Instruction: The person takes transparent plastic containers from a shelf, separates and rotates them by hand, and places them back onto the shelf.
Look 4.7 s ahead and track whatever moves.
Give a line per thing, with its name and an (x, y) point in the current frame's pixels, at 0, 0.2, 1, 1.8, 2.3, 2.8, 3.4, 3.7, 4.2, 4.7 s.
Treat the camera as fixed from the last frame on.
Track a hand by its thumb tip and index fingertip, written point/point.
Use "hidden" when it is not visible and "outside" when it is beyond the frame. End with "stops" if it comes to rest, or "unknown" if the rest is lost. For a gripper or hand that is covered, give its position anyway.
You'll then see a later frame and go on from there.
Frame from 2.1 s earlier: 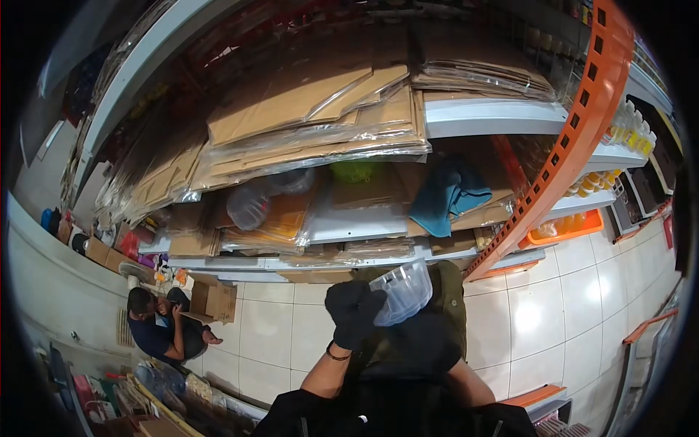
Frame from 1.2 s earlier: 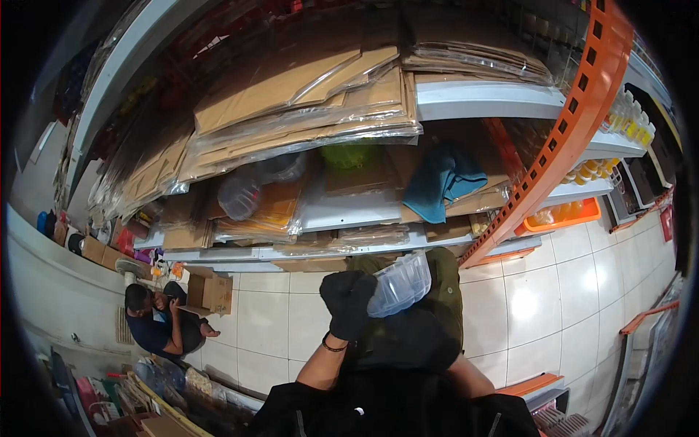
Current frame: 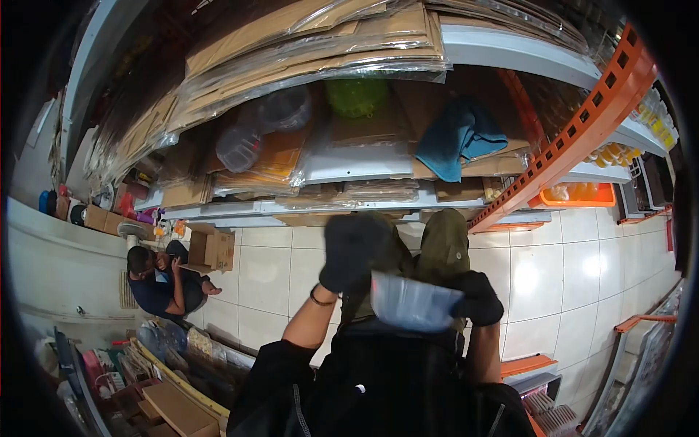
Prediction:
clear plastic container: (415, 303) (456, 297) (432, 224) (399, 256) hidden hidden hidden hidden hidden hidden
stack of clear plastic containers: (284, 109) (285, 108) (407, 282) (389, 290) (407, 266) (429, 226) (412, 244) (419, 238) (397, 246) (271, 112)
left hand: (372, 235)/(374, 237) (301, 129)/(293, 135) (388, 281)/(382, 260) (374, 214)/(377, 232) (355, 187)/(368, 185) (393, 222)/(408, 195) (371, 229)/(363, 210) (419, 255)/(394, 202) (396, 266)/(378, 215) (271, 119)/(261, 98)
right hand: (452, 317)/(446, 299) (487, 291)/(483, 288) (453, 262)/(449, 247) (396, 319)/(408, 281) (410, 297)/(421, 265) (422, 278)/(434, 254) (412, 272)/(459, 205) (416, 265)/(448, 209) (401, 267)/(435, 208) (407, 280)/(426, 232)

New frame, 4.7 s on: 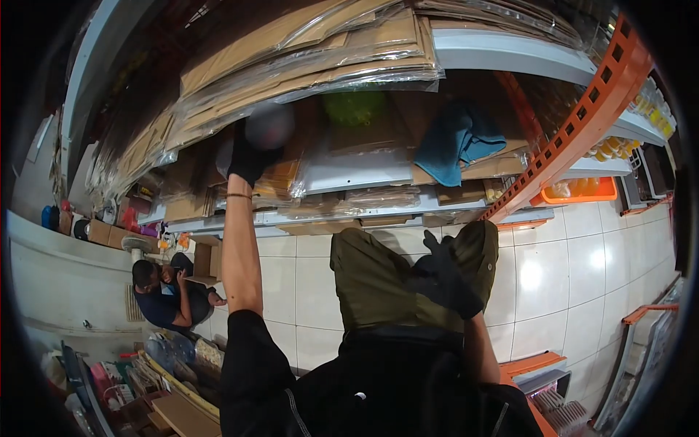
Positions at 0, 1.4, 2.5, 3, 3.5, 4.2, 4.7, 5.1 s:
stack of clear plastic containers: (269, 125) (282, 116) stops
stack of clear containers with red labels: (224, 161) (345, 211) (370, 222) (223, 175) (236, 150) (241, 153) stops
clear container with red label: hidden hidden (391, 215) (462, 218) (421, 227) (402, 247) stops
left hand: (268, 132)/(258, 111) (358, 245)/(323, 201) (378, 249)/(368, 231) (247, 190)/(204, 175) (268, 167)/(249, 145) (368, 243)/(368, 235) (363, 251)/(365, 242) (359, 249)/(364, 240)
right hand: (411, 286)/(428, 238) (380, 256)/(378, 236) (385, 259)/(389, 252) (483, 237)/(477, 233) (453, 246)/(452, 238) (414, 258)/(424, 215) (406, 271)/(411, 228) (424, 253)/(430, 216)

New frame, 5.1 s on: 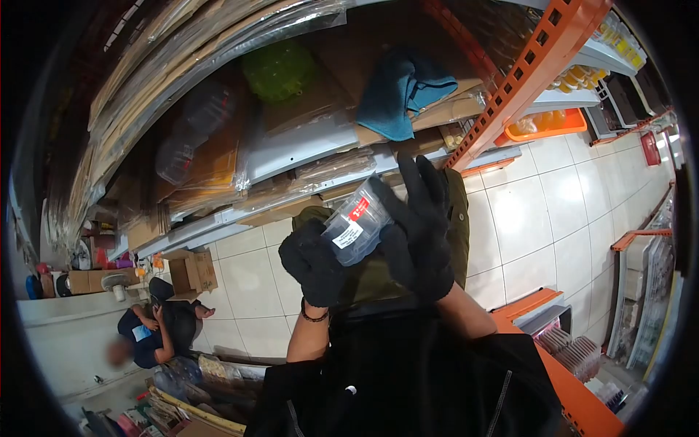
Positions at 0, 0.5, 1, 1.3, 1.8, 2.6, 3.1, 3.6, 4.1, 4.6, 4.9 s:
clear container with red label: (358, 223) (376, 237) (365, 199) (369, 205) (372, 210) (384, 222) (380, 210) (377, 207) (207, 132) (200, 114) hidden
left hand: (308, 236)/(314, 222) (362, 234)/(354, 228) (332, 219)/(341, 226) (336, 219)/(341, 232) (339, 217)/(325, 205) (323, 200)/(344, 206) (332, 195)/(341, 218) (324, 191)/(344, 202) (212, 160)/(205, 146) (185, 105)/(179, 97) (187, 96)/(179, 90)
right hand: (381, 224)/(380, 180) (389, 206)/(390, 207) (366, 243)/(366, 199) (377, 233)/(378, 189) (413, 209)/(402, 175) (407, 206)/(409, 198) (374, 245)/(380, 199) (385, 231)/(406, 170) (388, 230)/(395, 192) (385, 239)/(388, 208) (384, 237)/(384, 209)

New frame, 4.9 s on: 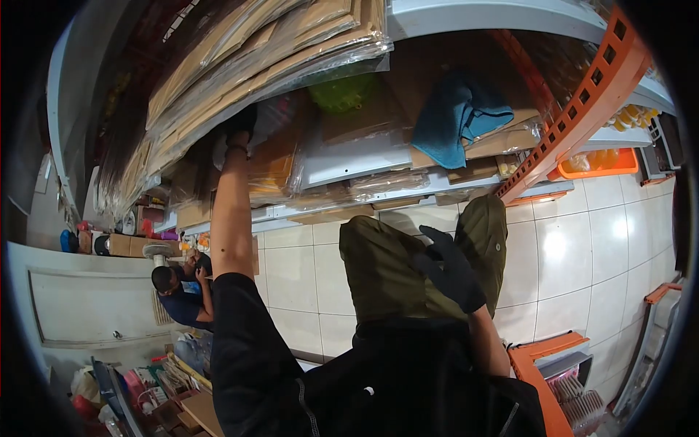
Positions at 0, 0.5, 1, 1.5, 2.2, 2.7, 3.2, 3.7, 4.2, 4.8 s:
stack of clear containers with red labels: (231, 156) (231, 156) (228, 150) (225, 153) (371, 211) (389, 198) hidden hidden hidden (251, 153)
clear container with red label: hidden hidden hidden hidden hidden hidden (506, 234) (486, 243) (450, 273) (447, 247)
left hand: (248, 97)/(240, 90) (270, 101)/(268, 90) (235, 162)/(220, 151) (244, 159)/(223, 146) (390, 252)/(350, 192) (385, 230)/(363, 192) (256, 147)/(210, 140) (287, 117)/(265, 102) (412, 250)/(417, 228) (410, 235)/(418, 238)
right hand: (421, 262)/(426, 235) (413, 267)/(417, 244) (404, 276)/(406, 252) (398, 291)/(398, 266) (401, 258)/(398, 244) (429, 245)/(430, 237) (523, 247)/(513, 245) (505, 250)/(495, 245) (482, 252)/(479, 237) (442, 287)/(450, 246)

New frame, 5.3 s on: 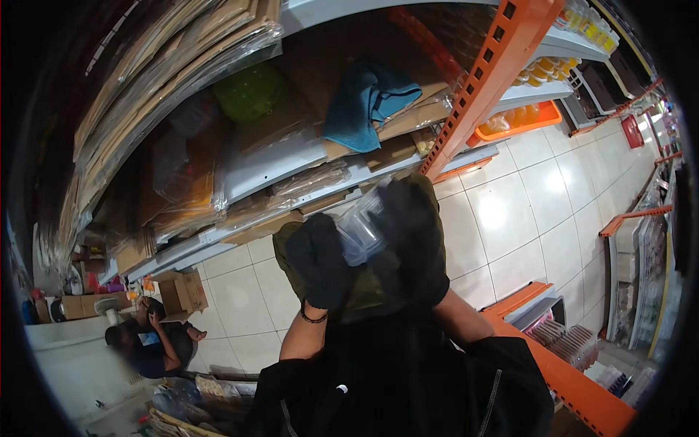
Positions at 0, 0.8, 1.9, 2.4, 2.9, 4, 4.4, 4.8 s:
clear container with red label: (362, 227) (378, 249) (360, 232) (356, 217) (376, 253) (373, 258) (350, 232) (338, 202)
left hand: (319, 221)/(333, 226) (351, 227)/(353, 227) (318, 225)/(329, 237) (315, 228)/(325, 233) (353, 234)/(350, 224) (357, 236)/(360, 233) (291, 220)/(316, 236) (316, 229)/(325, 227)
right hand: (366, 269)/(360, 223) (377, 225)/(385, 223) (354, 271)/(360, 222) (365, 267)/(357, 228) (391, 229)/(393, 228) (380, 227)/(387, 234) (367, 251)/(377, 200) (347, 261)/(360, 215)

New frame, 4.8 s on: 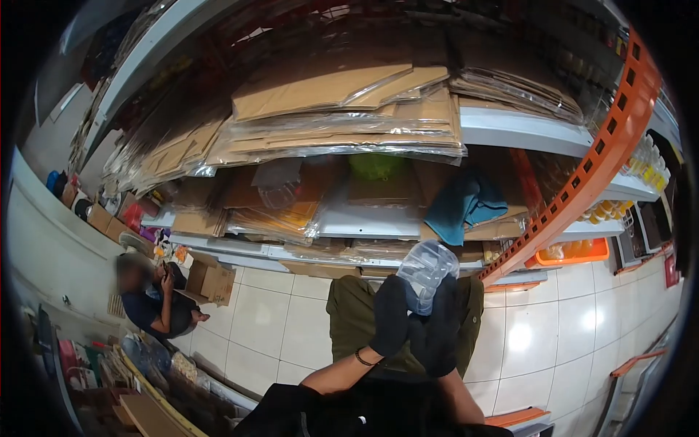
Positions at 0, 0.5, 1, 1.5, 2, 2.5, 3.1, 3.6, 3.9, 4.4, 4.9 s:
clear container with red label: (427, 273) (433, 292) (421, 285) (421, 287) (438, 283) (424, 266) (417, 295) (407, 270) (414, 299) (434, 310) (432, 314)
left hand: (402, 287)/(407, 289) (409, 291)/(406, 293) (383, 280)/(384, 275) (389, 278)/(387, 272) (449, 291)/(436, 292) (395, 259)/(390, 279) (423, 275)/(407, 285) (389, 254)/(388, 269) (376, 281)/(384, 282) (412, 300)/(417, 286) (418, 343)/(417, 321)
right hand: (415, 319)/(441, 288) (431, 357)/(425, 331) (407, 343)/(404, 326) (412, 331)/(413, 319) (399, 328)/(405, 312) (444, 325)/(440, 298) (391, 342)/(399, 319) (401, 356)/(399, 326) (450, 315)/(451, 295) (445, 332)/(447, 316) (425, 343)/(421, 335)

